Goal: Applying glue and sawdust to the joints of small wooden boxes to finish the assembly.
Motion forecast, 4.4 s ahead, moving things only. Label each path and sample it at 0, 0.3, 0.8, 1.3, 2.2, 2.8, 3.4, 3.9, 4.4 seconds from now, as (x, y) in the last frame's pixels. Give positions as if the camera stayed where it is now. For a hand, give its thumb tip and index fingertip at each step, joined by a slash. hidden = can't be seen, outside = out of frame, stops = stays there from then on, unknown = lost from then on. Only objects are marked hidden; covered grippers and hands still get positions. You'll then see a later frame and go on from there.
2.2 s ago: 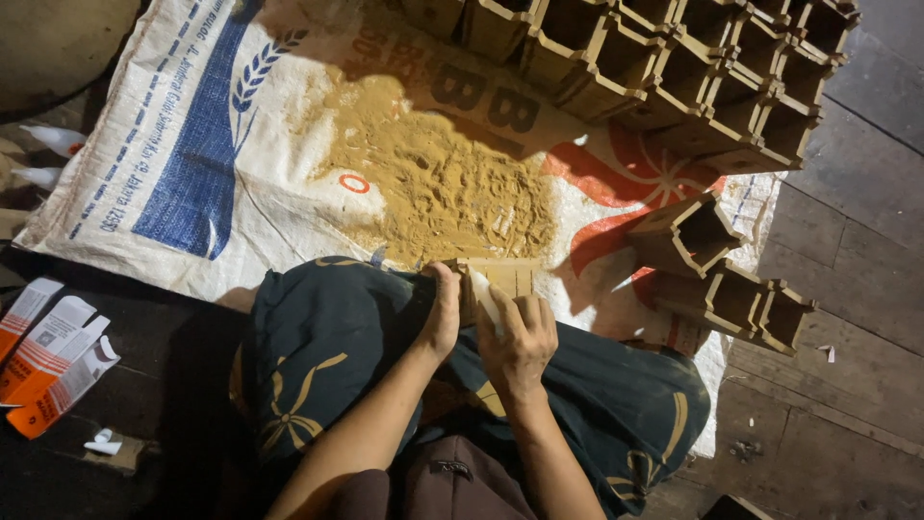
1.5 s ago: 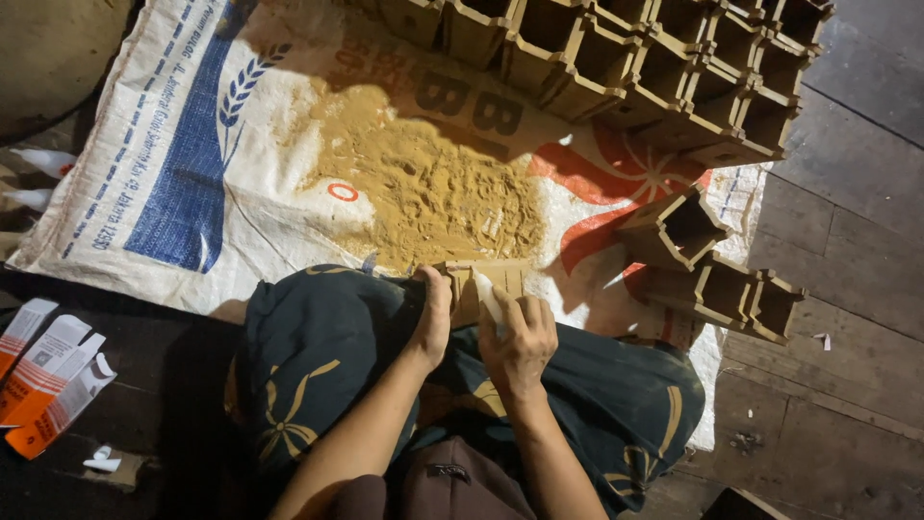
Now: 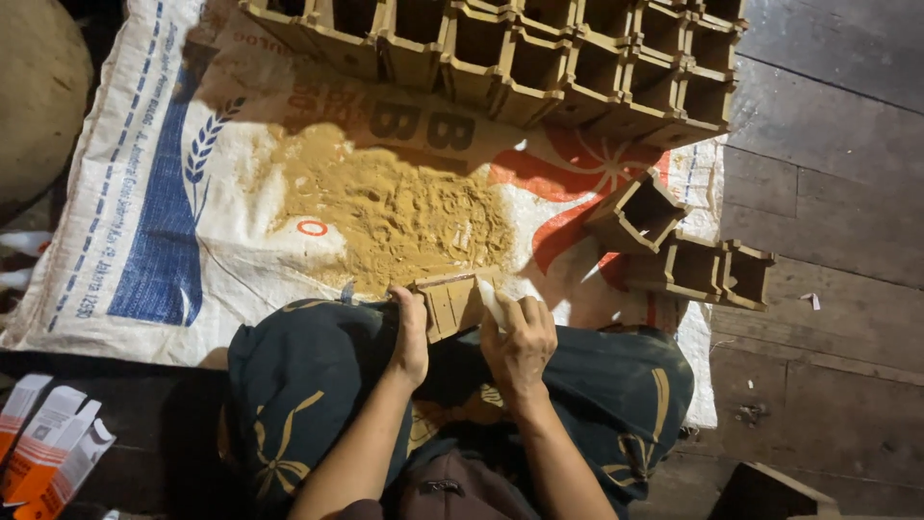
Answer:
small grooved wooden box: (452, 303) (450, 304) (452, 305) (446, 304) (462, 299) (299, 213) (259, 232) (247, 231) (248, 234)
white glue bottle with red label: (491, 302) (496, 301) (505, 304) (513, 301) (597, 261) (605, 270) (607, 273) (610, 275) hidden
left hand: (394, 288)/(430, 312) (391, 294)/(438, 299) (392, 291)/(443, 283) (383, 295)/(425, 301) (461, 295)/(411, 288) (308, 261)/(250, 212) (276, 230)/(273, 245) (219, 247)/(206, 239) (225, 255)/(214, 247)
right hand: (494, 302)/(497, 298) (496, 302)/(501, 296) (504, 301)/(509, 298) (512, 302)/(516, 296) (573, 271)/(596, 264) (587, 274)/(630, 275) (603, 272)/(636, 276) (602, 276)/(640, 273) (549, 266)/(564, 244)

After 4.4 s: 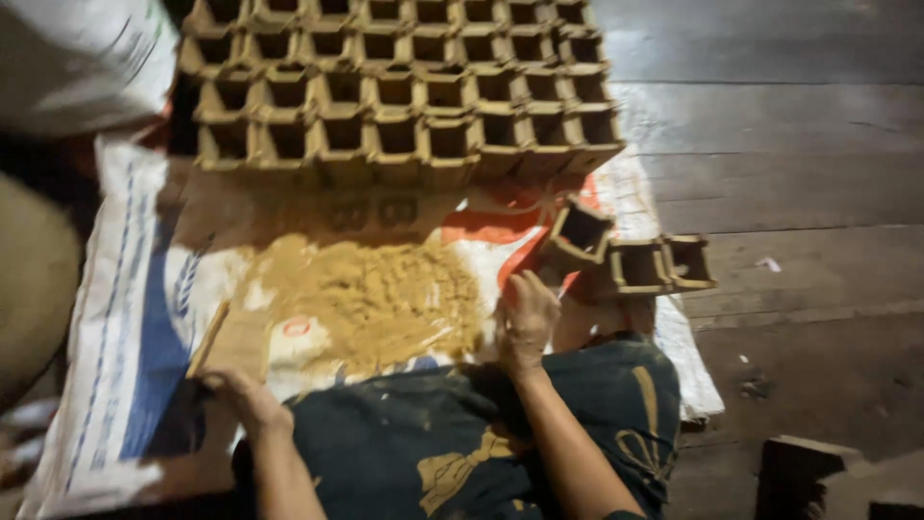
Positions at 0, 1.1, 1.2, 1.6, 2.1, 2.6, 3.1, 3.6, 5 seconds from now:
small grooved wooden box: (234, 347) (281, 322) (306, 321) (372, 323) stops
left hand: (216, 371)/(207, 367) (328, 343)/(268, 312) (340, 339)/(291, 315) (384, 358)/(353, 324) (384, 362)/(359, 327) (385, 364)/(362, 323) stops
right hand: (508, 299)/(512, 277) (421, 298)/(424, 295) (432, 303)/(434, 299) (428, 312)/(428, 303) (412, 334)/(414, 315) (412, 343)/(418, 311) (410, 346)/(420, 317) (391, 328)/(415, 309) (409, 331)/(424, 309)

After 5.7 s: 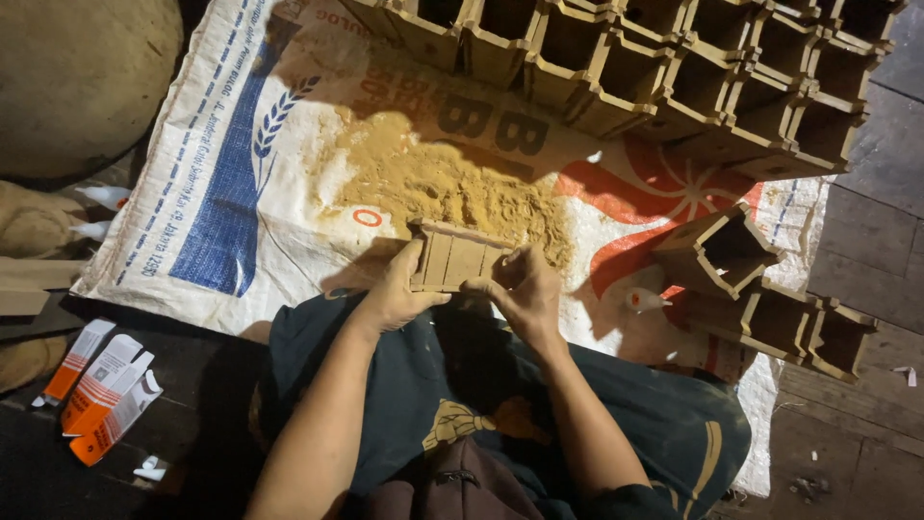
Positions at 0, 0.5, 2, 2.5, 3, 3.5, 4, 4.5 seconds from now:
small grooved wooden box: (459, 260) (465, 258) (458, 256) (431, 229) (449, 238) (455, 250) (456, 252) (447, 238)
left hand: (451, 301)/(445, 253) (453, 298)/(441, 244) (449, 301)/(446, 239) (438, 267)/(412, 215) (446, 280)/(428, 219) (449, 294)/(442, 228) (450, 294)/(449, 237) (446, 277)/(431, 222)
right hand: (471, 286)/(510, 264) (509, 251)/(525, 242) (445, 280)/(495, 241) (504, 275)/(515, 261) (512, 264)/(515, 265) (441, 277)/(458, 261) (429, 286)/(470, 259) (510, 273)/(515, 259)

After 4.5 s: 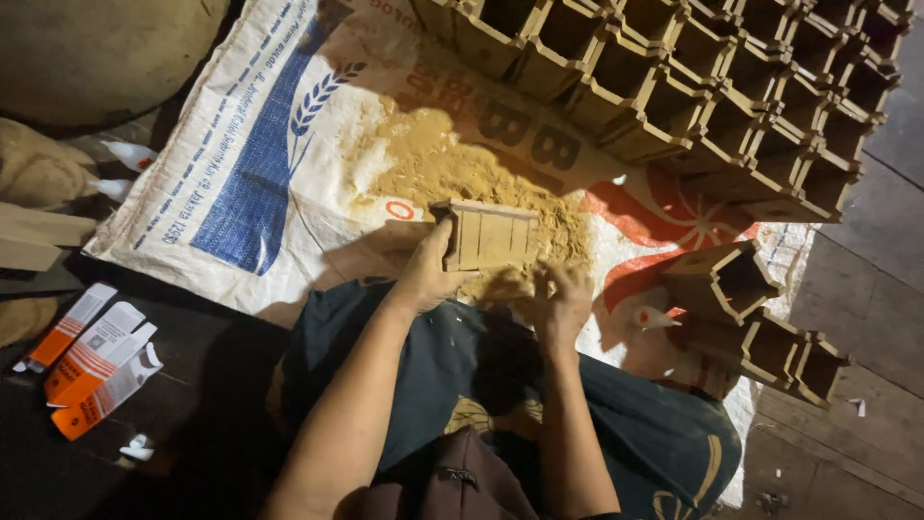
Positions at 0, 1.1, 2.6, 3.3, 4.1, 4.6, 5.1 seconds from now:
small grooved wooden box: (488, 237) (497, 248) (504, 255) (500, 249) (503, 256) (506, 259) (499, 243)
left hand: (483, 275)/(473, 220) (465, 276)/(482, 240) (484, 292)/(488, 240) (489, 289)/(489, 230) (486, 295)/(489, 236) (468, 291)/(490, 256) (486, 280)/(484, 230)
right hand: (534, 278)/(542, 265) (461, 270)/(486, 263) (535, 289)/(547, 278) (528, 273)/(551, 267) (505, 286)/(549, 241) (477, 288)/(529, 230) (554, 284)/(564, 274)

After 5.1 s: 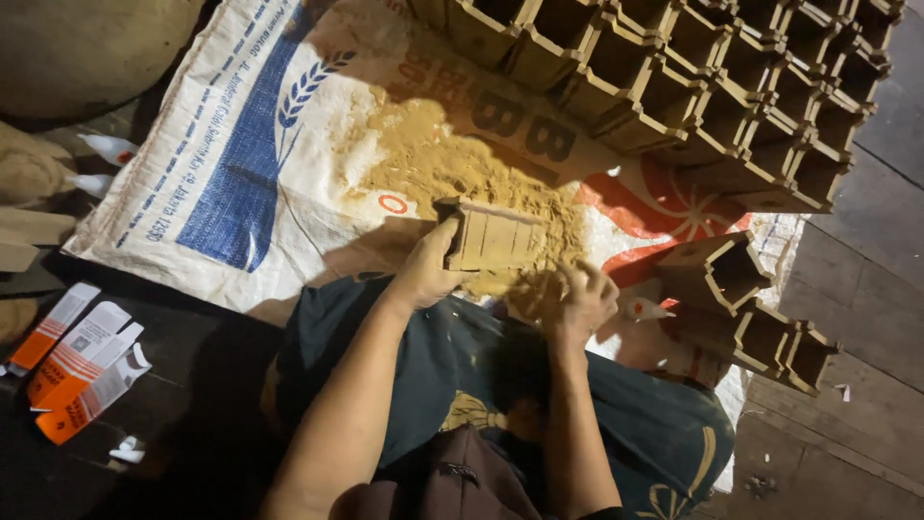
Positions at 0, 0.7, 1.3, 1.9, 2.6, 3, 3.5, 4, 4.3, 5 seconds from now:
left hand: (481, 275)/(479, 223) (482, 278)/(488, 231) (481, 277)/(483, 233) (483, 263)/(472, 211) (476, 264)/(473, 220) (478, 272)/(476, 222) (476, 275)/(475, 214) (478, 283)/(488, 230) (484, 294)/(494, 243) (476, 285)/(480, 226)
right hand: (548, 277)/(559, 267) (468, 275)/(473, 272) (507, 245)/(513, 243) (535, 279)/(538, 281) (488, 277)/(468, 259) (479, 281)/(454, 279) (518, 289)/(528, 290) (489, 273)/(497, 270) (488, 271)/(529, 258) (552, 256)/(567, 253)

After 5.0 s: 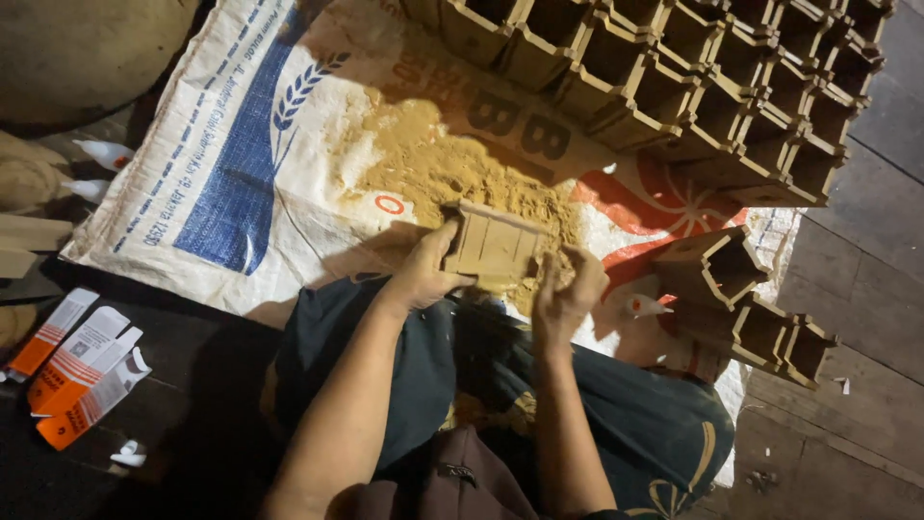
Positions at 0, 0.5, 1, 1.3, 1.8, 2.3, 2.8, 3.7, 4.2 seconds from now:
left hand: (474, 283)/(477, 225) (475, 281)/(477, 224) (479, 291)/(483, 239) (483, 295)/(489, 244) (485, 296)/(491, 241) (480, 283)/(481, 233) (468, 281)/(484, 239) (477, 277)/(481, 231) (483, 285)/(487, 239)
right hand: (549, 253)/(564, 250) (534, 302)/(543, 285) (492, 277)/(518, 263) (501, 265)/(527, 259) (520, 247)/(547, 242) (531, 288)/(540, 295) (487, 272)/(495, 271) (536, 284)/(538, 282) (528, 264)/(528, 269)

